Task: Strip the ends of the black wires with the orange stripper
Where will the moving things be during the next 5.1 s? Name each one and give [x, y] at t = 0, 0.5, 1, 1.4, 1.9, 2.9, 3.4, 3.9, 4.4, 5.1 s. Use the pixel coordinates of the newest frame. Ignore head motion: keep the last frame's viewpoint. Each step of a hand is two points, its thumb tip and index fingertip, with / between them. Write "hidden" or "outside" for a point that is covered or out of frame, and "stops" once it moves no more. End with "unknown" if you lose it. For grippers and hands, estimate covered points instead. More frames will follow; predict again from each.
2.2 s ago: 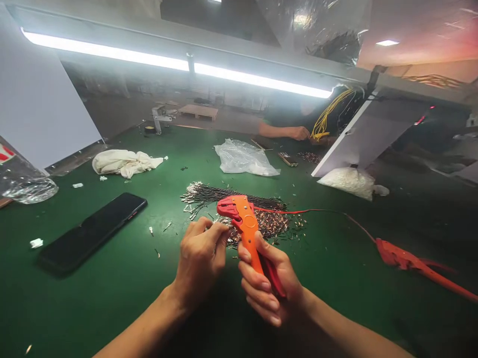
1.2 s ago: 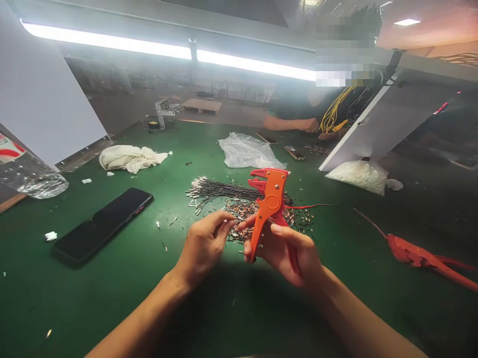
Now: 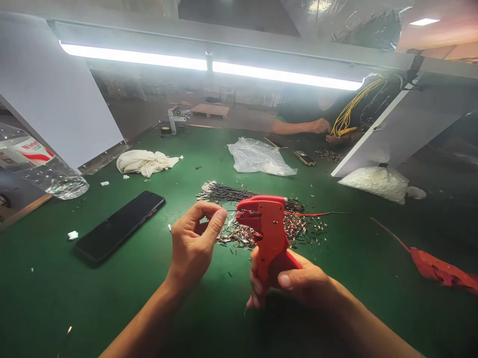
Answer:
orange wire stripper: [273, 240] [272, 239] [273, 238] [275, 240] [276, 241] [275, 239] [278, 243] [280, 243] [282, 244] [275, 247]
short black wire: [229, 212] [234, 214] [229, 211] [231, 215] [229, 214] [234, 213] [234, 219] [233, 220] [233, 222] [230, 220]
left hand: [226, 213]/[224, 218] [231, 216]/[228, 222] [226, 213]/[223, 219] [229, 215]/[225, 224] [228, 215]/[224, 221] [232, 218]/[230, 219] [233, 219]/[231, 226] [232, 220]/[227, 228] [233, 222]/[228, 230] [228, 218]/[223, 229]
right hand: [282, 284]/[253, 270] [281, 276]/[256, 275] [282, 275]/[255, 270] [284, 279]/[261, 275] [279, 281]/[266, 283] [284, 275]/[260, 271] [284, 279]/[264, 281] [282, 277]/[272, 284] [282, 269]/[275, 285] [282, 285]/[255, 282]

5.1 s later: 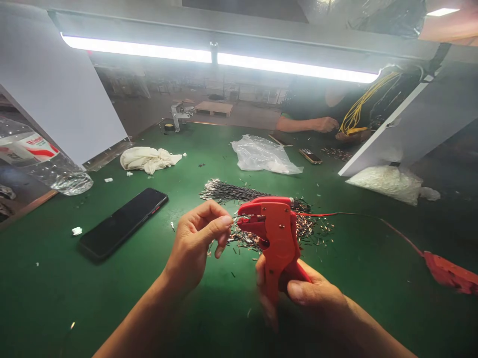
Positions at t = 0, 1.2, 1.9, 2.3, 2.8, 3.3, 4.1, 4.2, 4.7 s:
orange wire stripper: [282, 249] [290, 240] [285, 252] [283, 256] [282, 258] [283, 258] [282, 255] [282, 254] [294, 228]
short black wire: [234, 219] [232, 215] [232, 225] [231, 225] [231, 229] [231, 232] [230, 227] [230, 226] [228, 210]
left hand: [232, 217]/[227, 228] [227, 216]/[226, 227] [228, 221]/[223, 234] [228, 222]/[222, 235] [229, 227]/[224, 239] [229, 231]/[225, 242] [229, 225]/[225, 238] [229, 225]/[227, 238] [223, 214]/[222, 225]
right hand: [289, 289]/[260, 285] [296, 295]/[261, 265] [295, 304]/[259, 281] [296, 312]/[260, 286] [293, 311]/[263, 293] [284, 303]/[265, 297] [278, 297]/[282, 307] [275, 292]/[279, 301] [295, 253]/[271, 253]

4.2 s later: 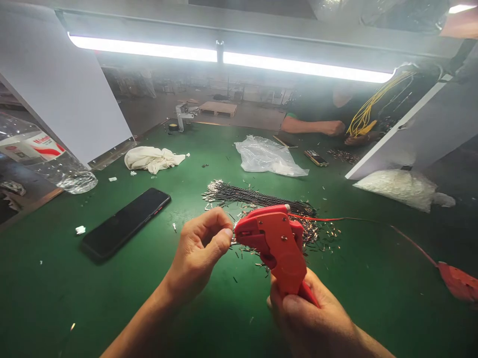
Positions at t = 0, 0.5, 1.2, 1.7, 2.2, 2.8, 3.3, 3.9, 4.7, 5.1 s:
orange wire stripper: [288, 263] [302, 236] [250, 287] [253, 289] [253, 289] [253, 289] [253, 289] [245, 290] [286, 231] [276, 239]
short black wire: [233, 232] [231, 215] [253, 236] [263, 247] [265, 250] [258, 244] [244, 227] [232, 212] [248, 228] [243, 219]
left hand: [232, 230]/[230, 243] [227, 219]/[226, 230] [250, 236]/[251, 245] [257, 245]/[260, 252] [255, 251]/[257, 262] [252, 248]/[251, 266] [241, 228]/[245, 232] [228, 215]/[232, 216] [243, 236]/[249, 235] [238, 228]/[242, 226]
right hand: [280, 302]/[283, 312] [302, 263]/[276, 260] [249, 298]/[257, 274] [272, 247]/[272, 231] [277, 252]/[269, 253] [291, 230]/[286, 236] [270, 234]/[266, 238] [257, 332]/[250, 272] [283, 256]/[270, 231] [285, 302]/[259, 247]

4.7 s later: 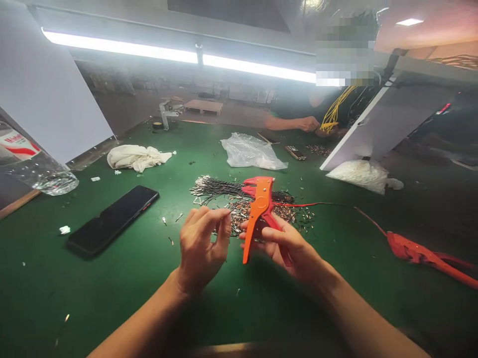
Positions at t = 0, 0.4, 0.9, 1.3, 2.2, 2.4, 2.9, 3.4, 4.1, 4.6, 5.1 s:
orange wire stripper: [261, 210] [253, 216] [254, 221] [253, 223] [259, 221] [259, 221] [262, 219] [257, 219] [258, 215] [262, 207] [258, 215]
short black wire: [231, 211] [227, 205] [232, 211] [237, 221] [241, 224] [240, 225] [240, 222] [240, 223] [239, 224] [229, 208] [219, 202]
left hand: [227, 218]/[231, 216] [222, 213]/[226, 210] [227, 217]/[232, 219] [232, 225]/[241, 230] [236, 227]/[244, 234] [236, 227]/[241, 235] [234, 226]/[240, 233] [235, 228]/[242, 233] [234, 226]/[239, 230] [226, 216]/[230, 216] [210, 206]/[218, 208]
right hand: [261, 232]/[251, 215] [263, 268]/[241, 228] [270, 263]/[237, 236] [272, 254]/[242, 251] [265, 247]/[254, 262] [265, 247]/[255, 264] [270, 240]/[259, 262] [270, 240]/[245, 251] [263, 228]/[259, 247] [270, 219]/[254, 226] [267, 250]/[246, 244]

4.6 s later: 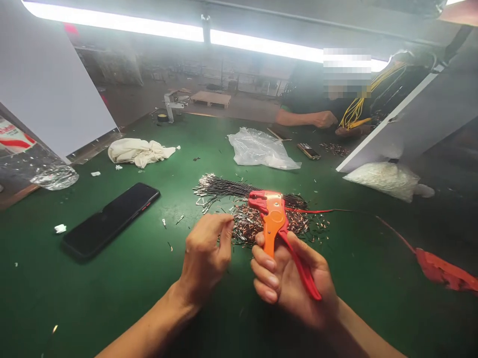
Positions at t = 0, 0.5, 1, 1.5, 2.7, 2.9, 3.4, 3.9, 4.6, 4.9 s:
orange wire stripper: [276, 223] [272, 233] [270, 246] [269, 250] [273, 251] stops
short black wire: [235, 216] [223, 209] [224, 210] [229, 216] stops
left hand: [231, 225]/[235, 226] [213, 214]/[221, 216] [211, 215]/[221, 213] [217, 220]/[234, 222] [226, 223]/[234, 226] [226, 224]/[235, 227] [222, 219]/[227, 225] [224, 220]/[231, 226] [225, 219]/[229, 220] [228, 218]/[231, 220]
right hand: [283, 233]/[263, 242] [278, 273]/[253, 262] [271, 293]/[246, 268] [274, 298]/[248, 276] [270, 282]/[256, 286] [273, 280]/[259, 288] [274, 280]/[259, 282] [272, 284]/[258, 288] [273, 278]/[263, 284] [273, 273]/[268, 296]

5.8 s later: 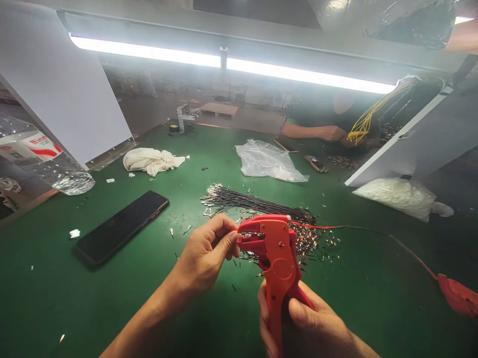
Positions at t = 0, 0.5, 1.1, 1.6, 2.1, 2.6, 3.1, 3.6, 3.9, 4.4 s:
orange wire stripper: [282, 270] [286, 268] [285, 273] [289, 271] [285, 270] [320, 239] [251, 282] [253, 303] stops
short black wire: [239, 235] [243, 233] [239, 236] [240, 235] [242, 231] [237, 229] [243, 237] [269, 260] [271, 261] [271, 267]
left hand: [242, 234]/[239, 242] [240, 234]/[239, 239] [239, 235]/[238, 243] [241, 235]/[240, 243] [238, 231]/[238, 239] [230, 236]/[238, 238] [235, 246]/[248, 247] [262, 261]/[264, 267] [264, 262]/[269, 266] [265, 270]/[268, 283]
right hand: [289, 302]/[266, 316] [289, 302]/[265, 311] [277, 304]/[269, 306] [285, 309]/[279, 322] [300, 310]/[260, 314] [326, 269]/[290, 274] [260, 298]/[263, 275] [288, 260]/[279, 256] [282, 267]/[276, 265] [277, 268]/[271, 270]

